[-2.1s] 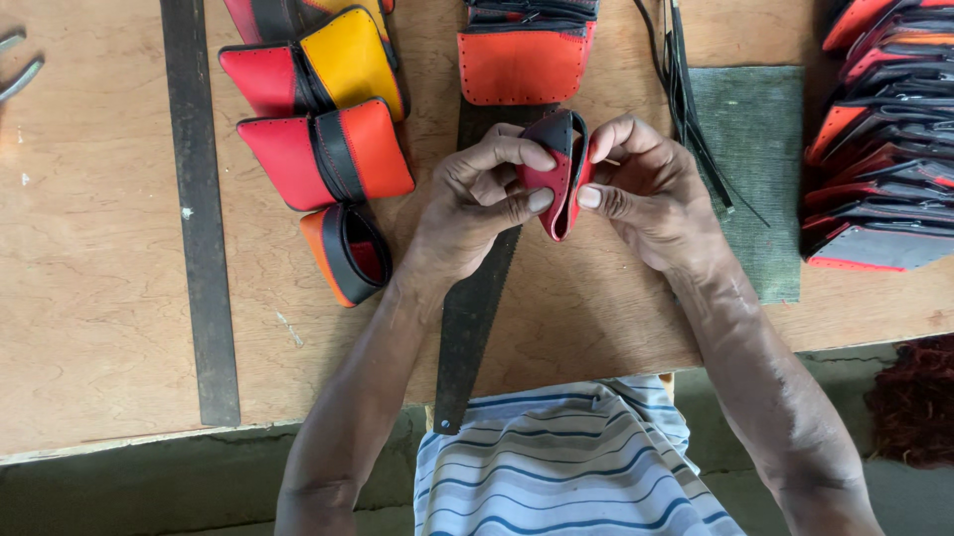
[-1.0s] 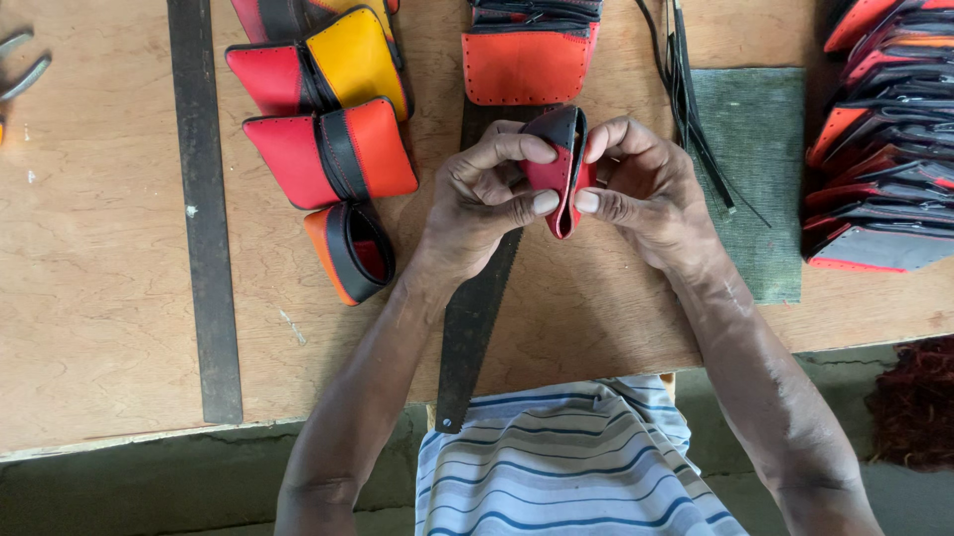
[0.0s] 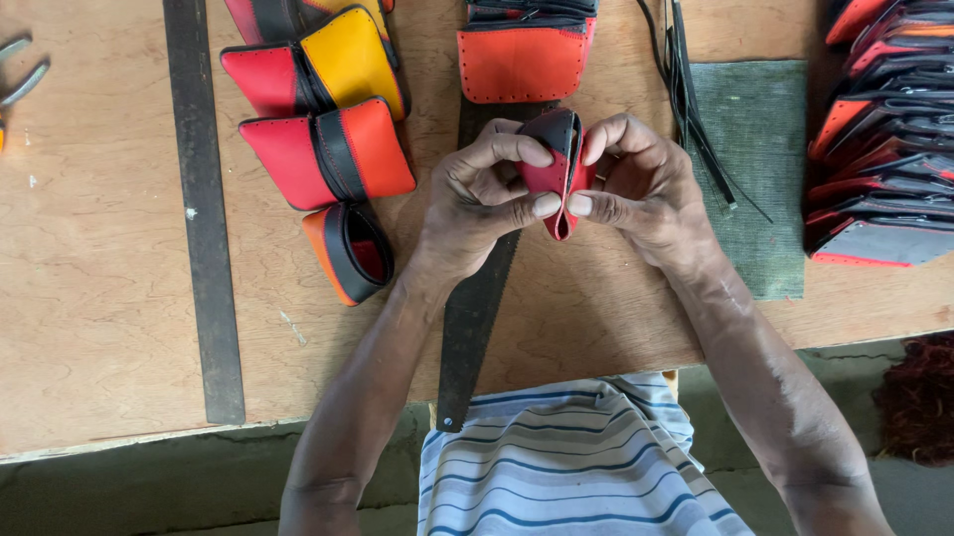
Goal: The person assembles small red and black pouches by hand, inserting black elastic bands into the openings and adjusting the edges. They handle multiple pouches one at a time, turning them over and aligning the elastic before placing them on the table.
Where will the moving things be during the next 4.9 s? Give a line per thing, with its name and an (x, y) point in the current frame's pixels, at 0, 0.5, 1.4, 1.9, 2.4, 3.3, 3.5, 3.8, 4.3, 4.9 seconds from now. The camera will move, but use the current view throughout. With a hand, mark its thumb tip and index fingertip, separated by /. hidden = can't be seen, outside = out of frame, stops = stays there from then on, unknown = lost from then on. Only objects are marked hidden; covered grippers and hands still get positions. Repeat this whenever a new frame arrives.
red and black leather pouch: (553, 171) (554, 174) (548, 168) (542, 175) (540, 182) (545, 183) (546, 183) (548, 187) stops
left hand: (553, 206)/(545, 164) (549, 209)/(534, 172) (544, 192)/(523, 158) (545, 196)/(521, 165) (542, 197)/(515, 165) (551, 174)/(548, 120) (548, 172)/(548, 116) (551, 180)/(550, 123) (551, 183)/(555, 123) (555, 184)/(557, 127)
right hand: (573, 204)/(588, 161) (568, 209)/(601, 164) (564, 191)/(590, 162) (562, 191)/(588, 165) (557, 192)/(583, 169) (565, 175)/(579, 144) (563, 176)/(580, 147) (559, 183)/(582, 153) (565, 188)/(583, 156) (572, 182)/(583, 162)

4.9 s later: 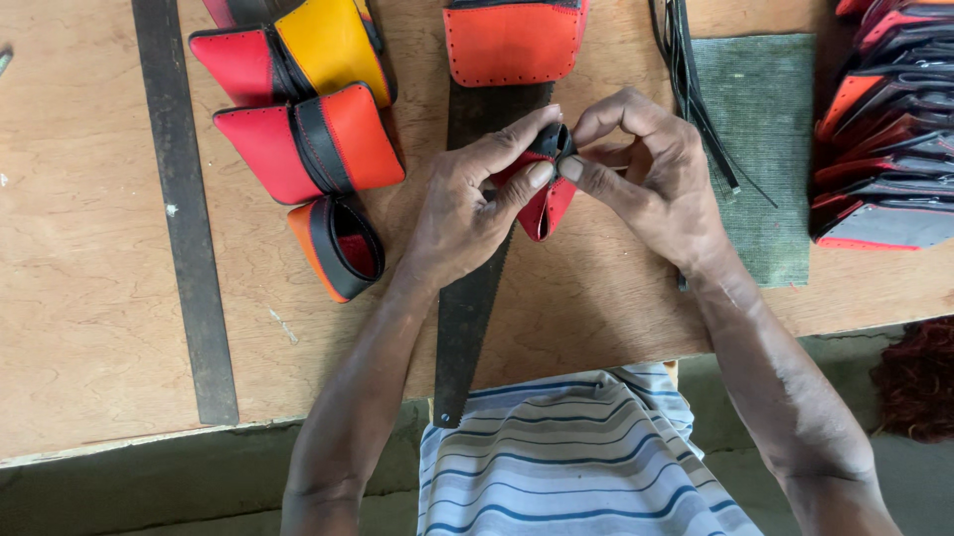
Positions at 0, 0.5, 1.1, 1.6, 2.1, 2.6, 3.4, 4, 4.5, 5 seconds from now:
red and black leather pouch: (543, 179) (544, 178) (542, 181) (536, 184) (535, 193) (543, 197) (553, 205) (557, 198) (545, 195) (538, 201)
left hand: (548, 168)/(549, 108) (551, 167)/(551, 108) (547, 169)/(549, 105) (538, 173)/(548, 112) (535, 163)/(548, 114) (539, 165)/(551, 124) (546, 174)/(556, 135) (548, 185)/(565, 149) (543, 201)/(544, 123) (541, 219)/(538, 177)
right hand: (566, 166)/(578, 145) (569, 168)/(586, 154) (567, 165)/(578, 164) (556, 165)/(565, 163) (564, 163)/(568, 150) (570, 162)/(569, 145) (572, 169)/(576, 159) (570, 188)/(574, 159) (566, 195)/(561, 156) (568, 217)/(566, 188)

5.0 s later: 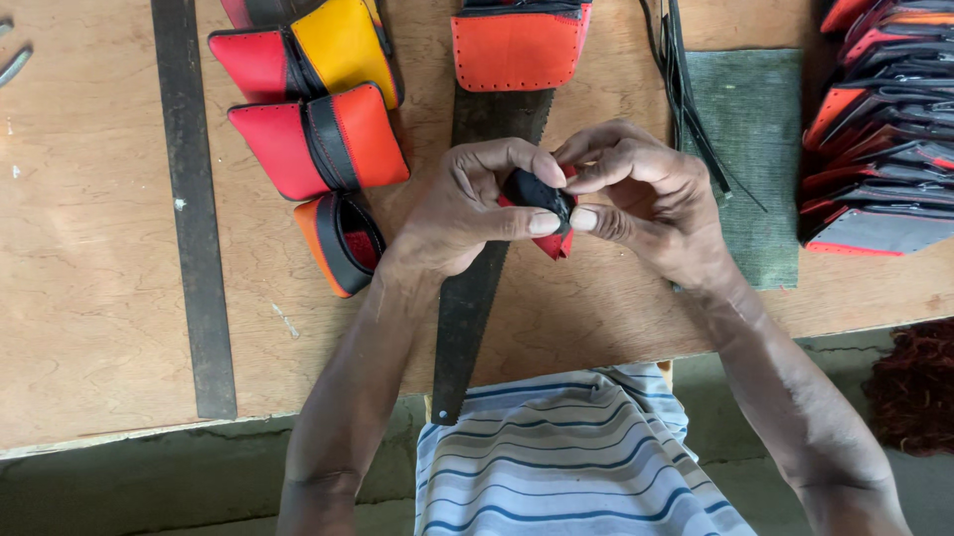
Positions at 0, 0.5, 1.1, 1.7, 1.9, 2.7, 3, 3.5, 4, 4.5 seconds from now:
red and black leather pouch: (544, 207) (542, 208) (534, 207) (542, 194) (543, 196) (541, 158) (566, 157) (552, 175) (555, 187) (557, 162)
left hand: (546, 224)/(545, 184) (552, 233)/(551, 198) (545, 225)/(537, 197) (538, 191)/(533, 170) (542, 220)/(536, 172) (512, 180)/(496, 158) (549, 182)/(546, 134) (549, 202)/(537, 147) (539, 186)/(537, 153) (545, 184)/(527, 154)
right hand: (573, 223)/(572, 194) (575, 237)/(576, 200) (577, 229)/(571, 200) (571, 229)/(578, 169) (581, 220)/(580, 168) (563, 229)/(570, 148) (589, 196)/(615, 122) (566, 194)/(556, 139) (558, 178)/(552, 151) (571, 192)/(602, 129)

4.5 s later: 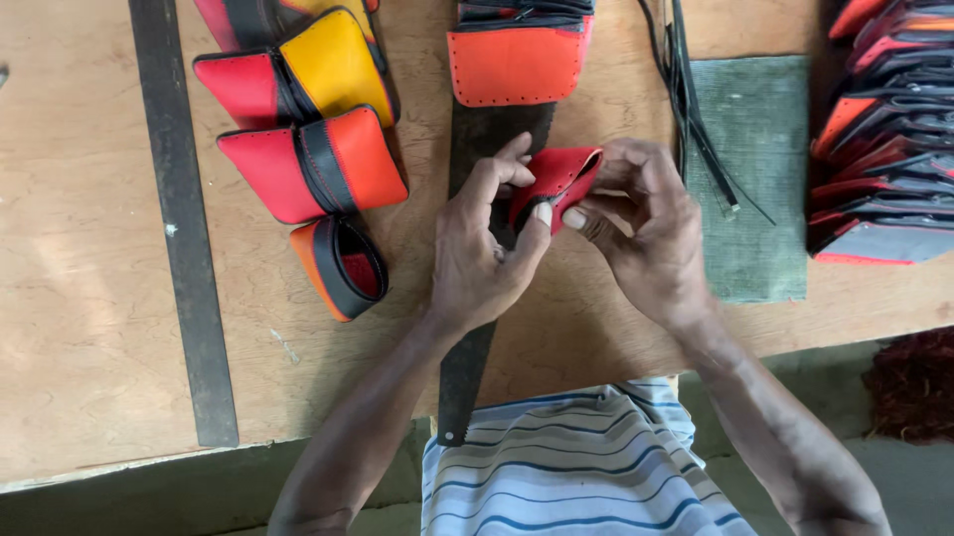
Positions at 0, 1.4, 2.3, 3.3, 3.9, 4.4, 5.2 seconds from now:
red and black leather pouch: (555, 186) (552, 219) (549, 221) (548, 231) (552, 236) (546, 242) (554, 246)
left hand: (543, 209)/(525, 180) (547, 209)/(545, 144) (543, 213)/(548, 149) (540, 225)/(549, 156) (543, 209)/(554, 156) (545, 216)/(556, 175) (544, 224)/(559, 185)
right hand: (569, 215)/(599, 152) (570, 210)/(580, 187) (562, 217)/(577, 205) (563, 219)/(570, 206) (567, 202)/(575, 206) (562, 218)/(573, 213) (562, 220)/(578, 206)

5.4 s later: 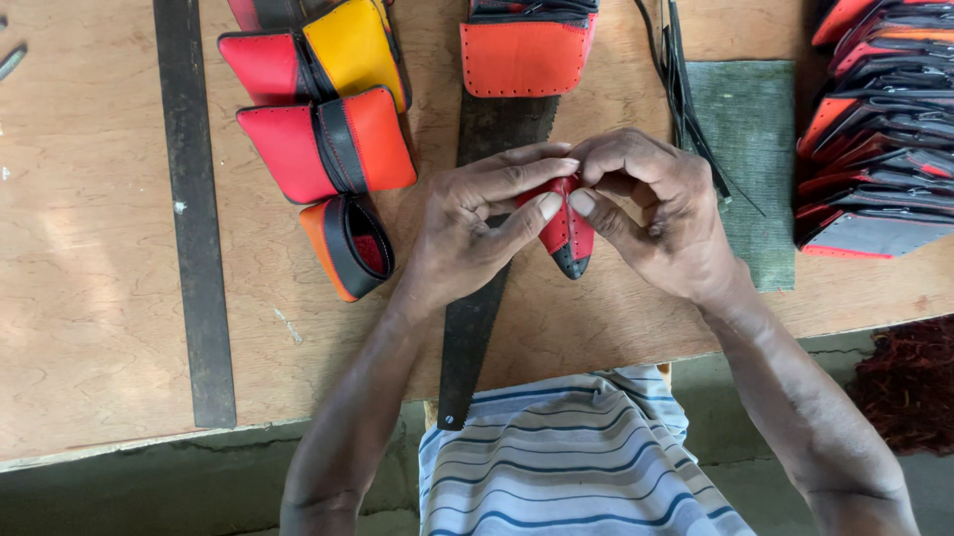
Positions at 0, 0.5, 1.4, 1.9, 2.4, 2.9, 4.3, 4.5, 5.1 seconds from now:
red and black leather pouch: (563, 223) (565, 228) (563, 221) (547, 205) (546, 209) (541, 194) (552, 229) (552, 235) (596, 206)
left hand: (553, 200)/(569, 160) (552, 213)/(572, 178) (560, 219)/(576, 155) (559, 211)/(557, 156) (559, 193)/(552, 164) (526, 191)/(531, 124) (546, 237)/(547, 209) (539, 239)/(546, 213) (584, 235)/(587, 170)
right hand: (574, 201)/(584, 183) (570, 212)/(585, 190) (588, 210)/(588, 183) (587, 210)/(593, 172) (573, 174)/(575, 161) (577, 215)/(579, 165) (562, 217)/(563, 209) (567, 215)/(566, 209) (604, 230)/(592, 193)

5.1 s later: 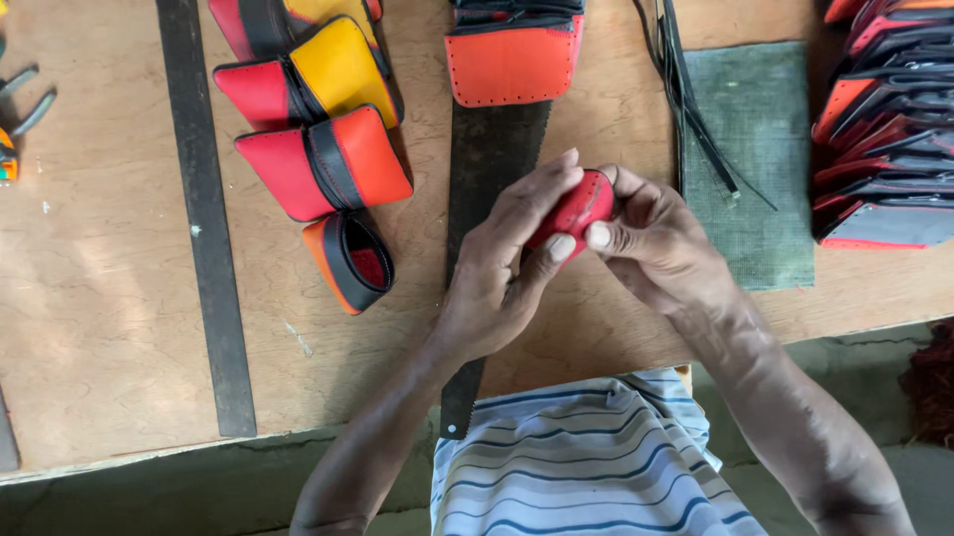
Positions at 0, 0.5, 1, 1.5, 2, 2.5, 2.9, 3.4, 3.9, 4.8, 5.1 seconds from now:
red and black leather pouch: (575, 211) (582, 206) (591, 201) (588, 230) (659, 188) (659, 188) (659, 188) (659, 188) (659, 188) (659, 188) (585, 219)
bundle of black elastic strips: (683, 97) (683, 97) (683, 97) (683, 97) (683, 97) (699, 69) (697, 94) (688, 106) (691, 136) (740, 112) (740, 112)
single black elastic strip: hidden hidden hidden hidden hidden hidden hidden (722, 98) (785, 177) (748, 128) (678, 115)
left hand: (572, 239)/(572, 174) (544, 218)/(560, 183) (551, 224)/(556, 188) (584, 233)/(554, 118) (590, 166)/(613, 139) (629, 145)/(633, 135) (669, 117)/(656, 110) (652, 102)/(645, 107) (651, 86)/(620, 107) (642, 251)/(650, 158) (577, 186)/(555, 110)
right hand: (596, 233)/(583, 195) (586, 226)/(588, 210) (592, 232)/(604, 211) (611, 228)/(596, 212) (707, 80)/(699, 73) (671, 106)/(707, 91) (691, 115)/(683, 105) (736, 124)/(758, 106) (866, 233)/(848, 214) (769, 164)/(751, 142) (683, 147)/(674, 149)

